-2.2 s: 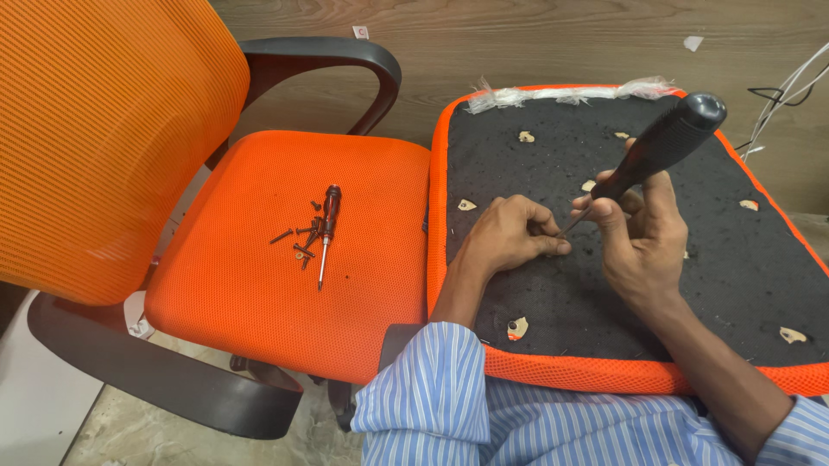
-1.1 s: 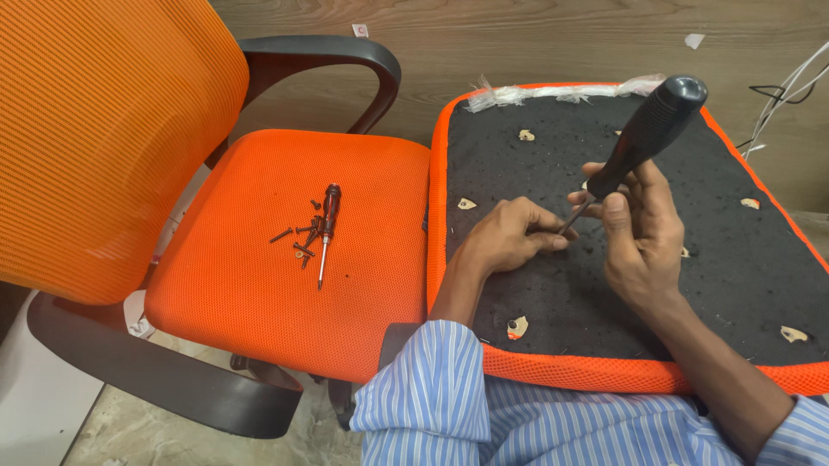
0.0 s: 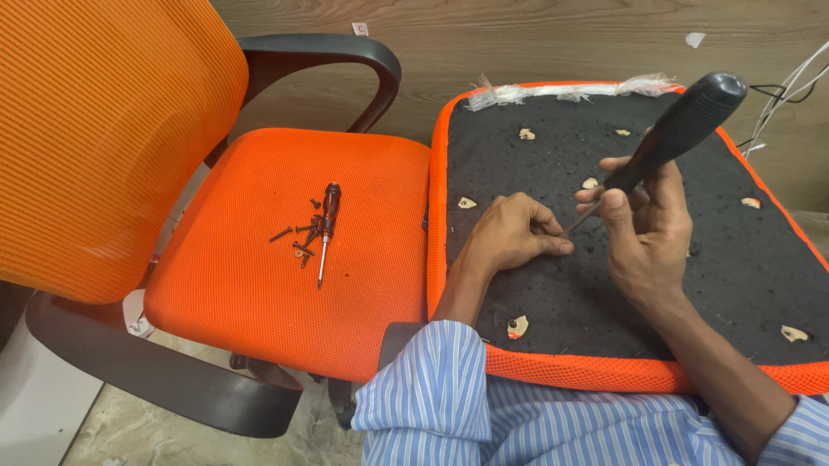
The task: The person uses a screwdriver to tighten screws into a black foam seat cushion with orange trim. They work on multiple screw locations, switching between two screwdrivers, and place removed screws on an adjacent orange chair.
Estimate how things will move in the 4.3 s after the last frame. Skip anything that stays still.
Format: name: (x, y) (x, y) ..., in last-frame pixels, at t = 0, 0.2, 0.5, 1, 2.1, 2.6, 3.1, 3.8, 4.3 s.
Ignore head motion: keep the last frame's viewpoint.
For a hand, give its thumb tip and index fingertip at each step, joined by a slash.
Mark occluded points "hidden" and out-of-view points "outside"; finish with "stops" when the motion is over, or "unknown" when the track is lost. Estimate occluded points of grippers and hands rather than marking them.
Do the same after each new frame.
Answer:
black-handled screwdriver: (644, 162) (641, 164) (641, 159) (638, 163) (630, 158) (622, 159) (615, 167) (635, 187) (637, 171)
right hand: (607, 192)/(642, 135) (601, 195)/(636, 140) (621, 190)/(641, 137) (594, 202)/(635, 147) (613, 195)/(635, 142) (606, 198)/(636, 150) (592, 206)/(611, 170) (578, 214)/(604, 170) (593, 202)/(640, 163)

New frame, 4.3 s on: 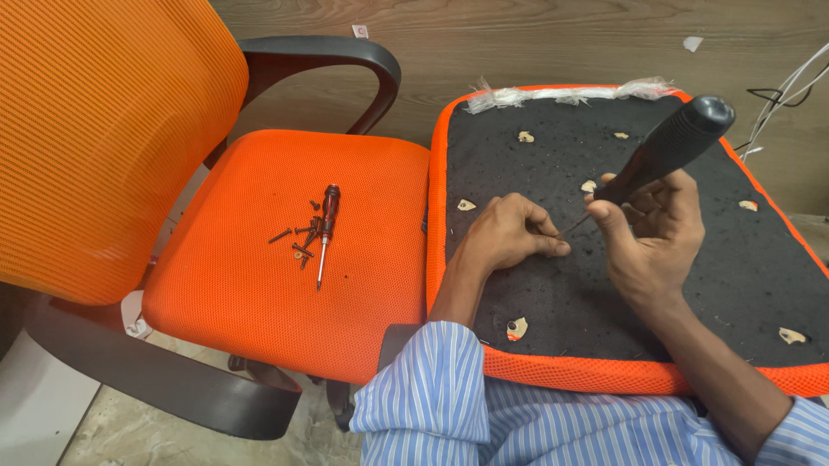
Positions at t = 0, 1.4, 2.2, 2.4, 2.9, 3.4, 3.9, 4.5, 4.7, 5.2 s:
black-handled screwdriver: (636, 173) (617, 166) (641, 168) (638, 174) (644, 162) (646, 163) (646, 175) stops
right hand: (592, 204)/(640, 165) (604, 203)/(612, 168) (606, 202)/(630, 147) (598, 203)/(624, 154) (629, 194)/(639, 144) (632, 190)/(650, 145) (611, 198)/(641, 153) (610, 198)/(636, 158) stops

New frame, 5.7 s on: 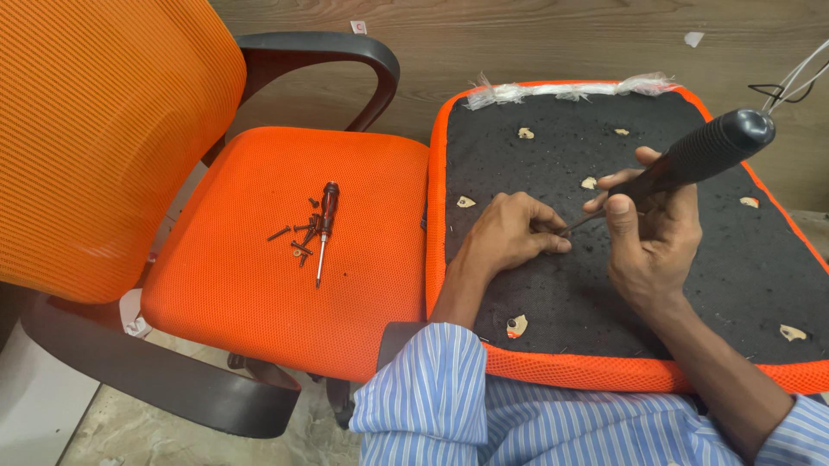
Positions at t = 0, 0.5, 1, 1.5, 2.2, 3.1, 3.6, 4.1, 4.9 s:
black-handled screwdriver: (655, 177) (646, 172) (645, 175) (646, 180) (654, 186) (625, 212) (507, 208) (368, 240) (362, 216)
dark screw: (561, 233) (560, 235) (555, 234) (554, 234) (549, 220) (515, 188) (410, 189) (284, 241) hidden
left hand: (563, 248)/(561, 227) (571, 249)/(564, 234) (564, 251)/(569, 232) (560, 249)/(566, 236) (556, 226)/(568, 211) (487, 203)/(522, 182) (397, 197)/(414, 180) (280, 240)/(293, 229) (304, 267)/(295, 248)
right hand: (616, 197)/(640, 160) (608, 198)/(635, 150) (606, 200)/(633, 163) (609, 202)/(633, 166) (613, 201)/(638, 161) (580, 202)/(576, 183) (499, 220)/(504, 192) (389, 254)/(394, 233) (370, 164)/(383, 195)

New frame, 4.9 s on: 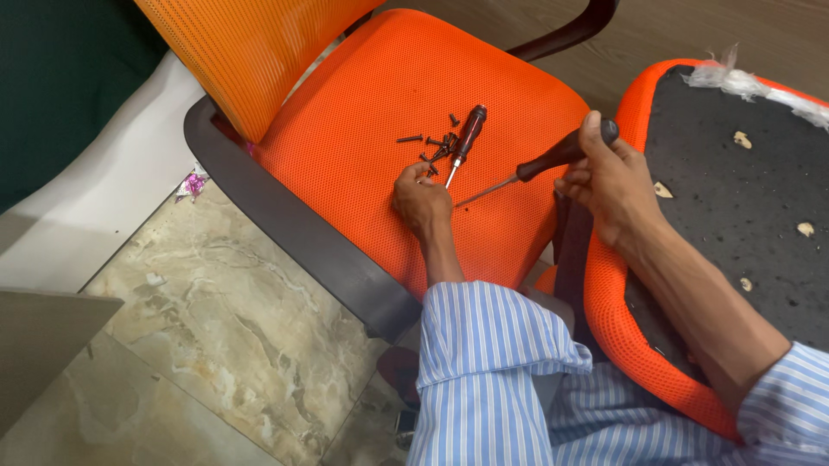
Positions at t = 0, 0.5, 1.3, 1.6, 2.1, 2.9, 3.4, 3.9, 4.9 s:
black-handled screwdriver: (535, 167) (526, 179) (485, 167) stops
red and black screwdriver: (462, 149) (462, 149) (462, 149) (462, 149) (463, 152) (658, 68) outside outside outside
screw with shiny head: hidden hidden (431, 162) (432, 160) hidden hidden (776, 198) (772, 218) (694, 185)
left hand: (430, 192)/(426, 168) (459, 175)/(441, 158) (449, 187)/(450, 188) (455, 182)/(447, 181) (455, 188)/(455, 195) (589, 133)/(618, 104) (755, 202)/outside (760, 229)/(818, 200) (691, 195)/(699, 181)
right hand: (595, 116)/(579, 156) (578, 131)/(549, 161) (549, 153)/(541, 155) (545, 156)/(536, 157) (544, 159)/(532, 164) (687, 120)/(649, 123) (828, 175)/(786, 184) outside outside

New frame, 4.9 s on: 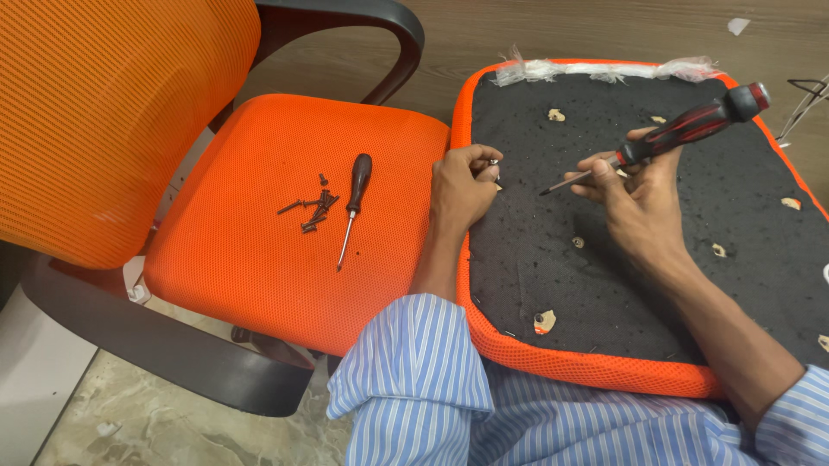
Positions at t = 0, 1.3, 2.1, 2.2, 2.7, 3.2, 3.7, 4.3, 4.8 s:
red and black screwdriver: (650, 145) (685, 174) (685, 157) (684, 158) (665, 170) (647, 177) (647, 180) (659, 206) (643, 226)
screw with shiny head: (494, 162) (538, 213) (534, 263) (537, 264) (545, 280) (547, 283) (550, 287) (555, 291) (548, 288)
left hand: (495, 171)/(497, 158) (530, 232)/(542, 215) (532, 269)/(545, 257) (531, 271)/(540, 264) (542, 289)/(544, 283) (544, 290)/(549, 290) (536, 299)/(552, 294) (560, 300)/(554, 290) (557, 303)/(555, 286)
right hand: (602, 163)/(630, 136) (635, 187)/(672, 165) (635, 170)/(676, 141) (633, 173)/(673, 143) (618, 199)/(658, 141) (602, 210)/(635, 155) (600, 213)/(633, 157) (614, 242)/(647, 168) (588, 268)/(635, 192)

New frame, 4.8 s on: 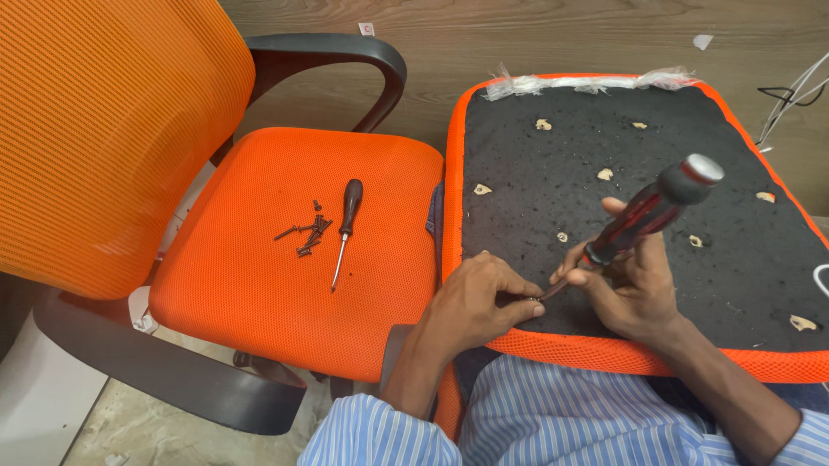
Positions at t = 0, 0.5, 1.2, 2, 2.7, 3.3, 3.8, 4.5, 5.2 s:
red and black screwdriver: (618, 236) (632, 242) (596, 221) (596, 203) (587, 208) (601, 225) (604, 234) (604, 225) (584, 220)
left hand: (543, 313)/(542, 297) (539, 313)/(539, 300) (542, 314)/(532, 304) (540, 302)/(537, 298) (537, 297)/(538, 301) (541, 301)/(530, 307) (543, 309)/(538, 304) (541, 304)/(542, 303) (535, 295)/(539, 306)
right hand: (572, 278)/(607, 204) (577, 278)/(616, 215) (556, 265)/(582, 224) (607, 226)/(558, 181) (591, 242)/(560, 205) (594, 266)/(556, 214) (581, 281)/(573, 251) (587, 271)/(574, 237) (580, 261)/(553, 223)

